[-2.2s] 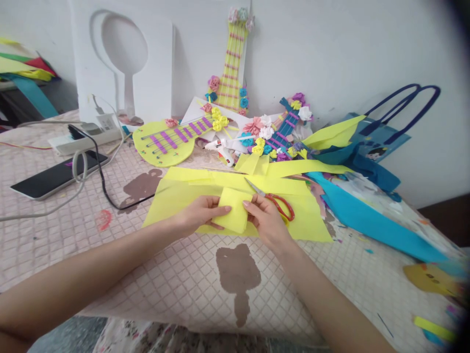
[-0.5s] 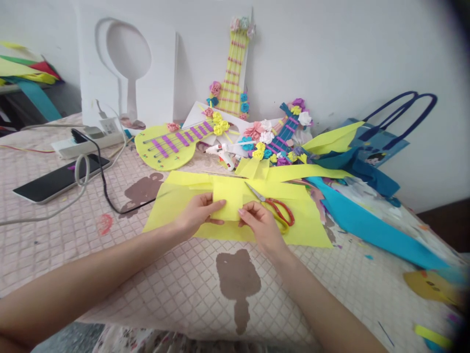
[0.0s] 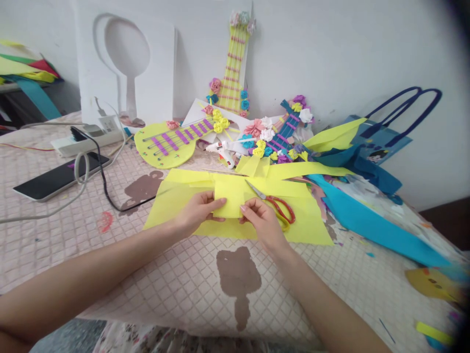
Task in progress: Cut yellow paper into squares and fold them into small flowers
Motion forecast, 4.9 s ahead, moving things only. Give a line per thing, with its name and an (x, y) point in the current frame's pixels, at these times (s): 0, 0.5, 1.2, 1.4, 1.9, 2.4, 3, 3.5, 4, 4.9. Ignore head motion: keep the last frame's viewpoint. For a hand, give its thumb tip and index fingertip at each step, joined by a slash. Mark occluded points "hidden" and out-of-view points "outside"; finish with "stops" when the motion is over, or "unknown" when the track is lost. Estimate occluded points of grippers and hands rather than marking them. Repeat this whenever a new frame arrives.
folded yellow paper: (229, 197) (229, 197) (229, 197) (229, 198) (233, 205) (235, 213) (235, 216) (233, 219) (232, 228) (234, 235)
left hand: (229, 201)/(231, 199) (229, 201)/(230, 200) (229, 201)/(230, 200) (229, 201)/(230, 200) (233, 207)/(235, 207) (237, 215)/(229, 219) (235, 216)/(227, 220) (232, 219)/(220, 221) (231, 225)/(211, 222) (231, 232)/(211, 226)
right hand: (242, 207)/(246, 212) (242, 206)/(245, 211) (242, 207)/(245, 212) (241, 207)/(245, 212) (238, 212)/(241, 210) (245, 205)/(246, 206) (255, 197)/(247, 204) (248, 203)/(241, 208) (239, 212)/(239, 216) (240, 210)/(238, 220)

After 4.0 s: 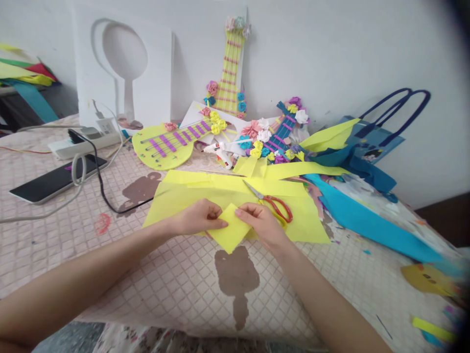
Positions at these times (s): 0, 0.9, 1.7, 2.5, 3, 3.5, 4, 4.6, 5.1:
red and yellow handled scissors: (267, 200) (267, 200) (267, 200) (267, 200) (267, 200) (266, 203) (265, 202) (288, 189) (261, 199)
folded yellow paper: (230, 227) (231, 235) (221, 218) (214, 234) (228, 204) (221, 187) (219, 185) (220, 189) (228, 199)
left hand: (229, 225)/(209, 222) (228, 232)/(208, 226) (219, 218)/(201, 213) (228, 210)/(220, 217) (226, 201)/(227, 203) (216, 188)/(214, 190) (215, 188)/(213, 188) (217, 189)/(216, 191) (226, 199)/(230, 197)
right hand: (236, 211)/(236, 216) (237, 209)/(235, 220) (236, 216)/(230, 222) (225, 227)/(227, 232) (241, 204)/(241, 208) (264, 205)/(271, 201) (268, 210)/(277, 206) (274, 202)/(274, 196) (242, 209)/(245, 204)

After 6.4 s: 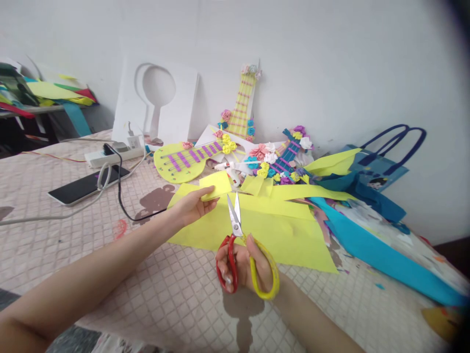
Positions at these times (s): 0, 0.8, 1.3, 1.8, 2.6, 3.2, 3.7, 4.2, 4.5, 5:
red and yellow handled scissors: (241, 242) (243, 240) (245, 238) (246, 238) (246, 237) (246, 235) (248, 235) stops
folded yellow paper: (216, 185) (221, 190) (224, 192) (223, 193) (224, 196) (225, 196) (227, 200) (226, 198) (228, 204) (228, 203)
left hand: (214, 190)/(214, 189) (220, 195)/(219, 193) (223, 198)/(222, 197) (223, 198)/(222, 198) (224, 201)/(225, 202) (224, 201)/(225, 202) (226, 204)/(226, 205) (225, 203)/(226, 203) (228, 208)/(230, 207) (228, 208)/(230, 207)
right hand: (250, 234)/(220, 260) (252, 231)/(223, 257) (254, 230)/(226, 254) (256, 229)/(235, 257) (256, 231)/(230, 253) (254, 231)/(235, 253) (257, 229)/(233, 251) (256, 232)/(234, 253) stops

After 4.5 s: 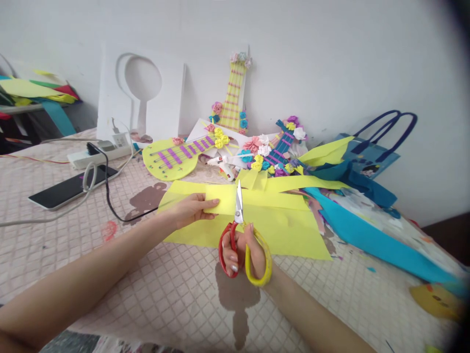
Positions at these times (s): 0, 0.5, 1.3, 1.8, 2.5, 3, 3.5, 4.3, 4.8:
red and yellow handled scissors: (240, 228) (241, 228) (264, 211) (269, 210) (269, 212) (257, 212) (252, 216) (266, 212) (261, 213)
folded yellow paper: (220, 199) (220, 198) (229, 216) (238, 218) (238, 216) (229, 248) (219, 240) (230, 217) (227, 213)
left hand: (221, 203)/(222, 202) (221, 203)/(222, 202) (226, 219)/(230, 221) (204, 188)/(200, 184) (232, 217)/(230, 212) (227, 235)/(226, 237) (231, 228)/(227, 236) (229, 215)/(233, 215) (229, 214)/(229, 213)
right hand: (252, 222)/(228, 246) (251, 223)/(230, 247) (247, 216)/(249, 226) (249, 215)/(257, 217) (249, 215)/(253, 219) (247, 216)/(240, 224) (237, 225)/(238, 232) (247, 217)/(251, 218) (242, 220)/(247, 220)

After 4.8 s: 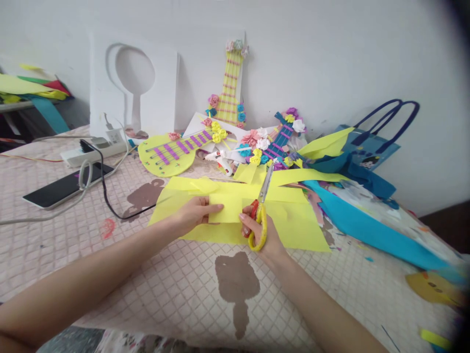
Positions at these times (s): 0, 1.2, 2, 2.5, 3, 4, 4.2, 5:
red and yellow handled scissors: (259, 207) (261, 206) (264, 205) (258, 206) (262, 206) (257, 207) (258, 207) (236, 227)
folded yellow paper: (225, 208) (234, 206) (228, 205) (227, 207) (228, 215) (225, 209) (226, 206) (209, 176)
left hand: (227, 208)/(228, 208) (218, 209)/(227, 198) (226, 204)/(222, 212) (227, 211)/(224, 213) (228, 217)/(225, 220) (223, 212)/(218, 217) (224, 212)/(223, 211) (205, 186)/(202, 184)
right hand: (241, 214)/(245, 214) (244, 214)/(251, 215) (246, 210)/(248, 213) (240, 215)/(244, 213) (242, 213)/(248, 211) (238, 217)/(243, 214) (239, 216)/(245, 212) (247, 217)/(215, 245)

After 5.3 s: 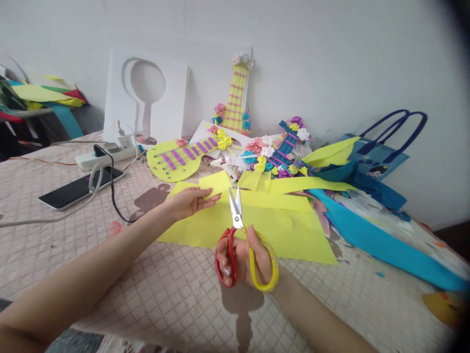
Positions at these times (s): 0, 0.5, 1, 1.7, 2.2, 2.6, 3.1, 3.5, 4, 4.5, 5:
folded yellow paper: (214, 183) (214, 183) (215, 183) (220, 189) (220, 189) (219, 187) (222, 191) (223, 192) (222, 193) (224, 198) (224, 196)
left hand: (211, 193)/(208, 191) (210, 192)/(208, 191) (211, 192)/(209, 191) (215, 198)/(215, 197) (214, 198)/(218, 197) (214, 197)/(217, 196) (218, 201)/(220, 200) (218, 201)/(222, 200) (217, 201)/(220, 199) (221, 206)/(223, 203) (219, 205)/(220, 203)
right hand: (251, 224)/(221, 252) (253, 223)/(222, 251) (251, 224)/(222, 250) (253, 222)/(226, 248) (255, 221)/(237, 253) (256, 223)/(238, 253) (255, 222)/(230, 251) (257, 221)/(235, 249) (257, 222)/(233, 250) (259, 221)/(236, 248) (260, 220)/(240, 249)

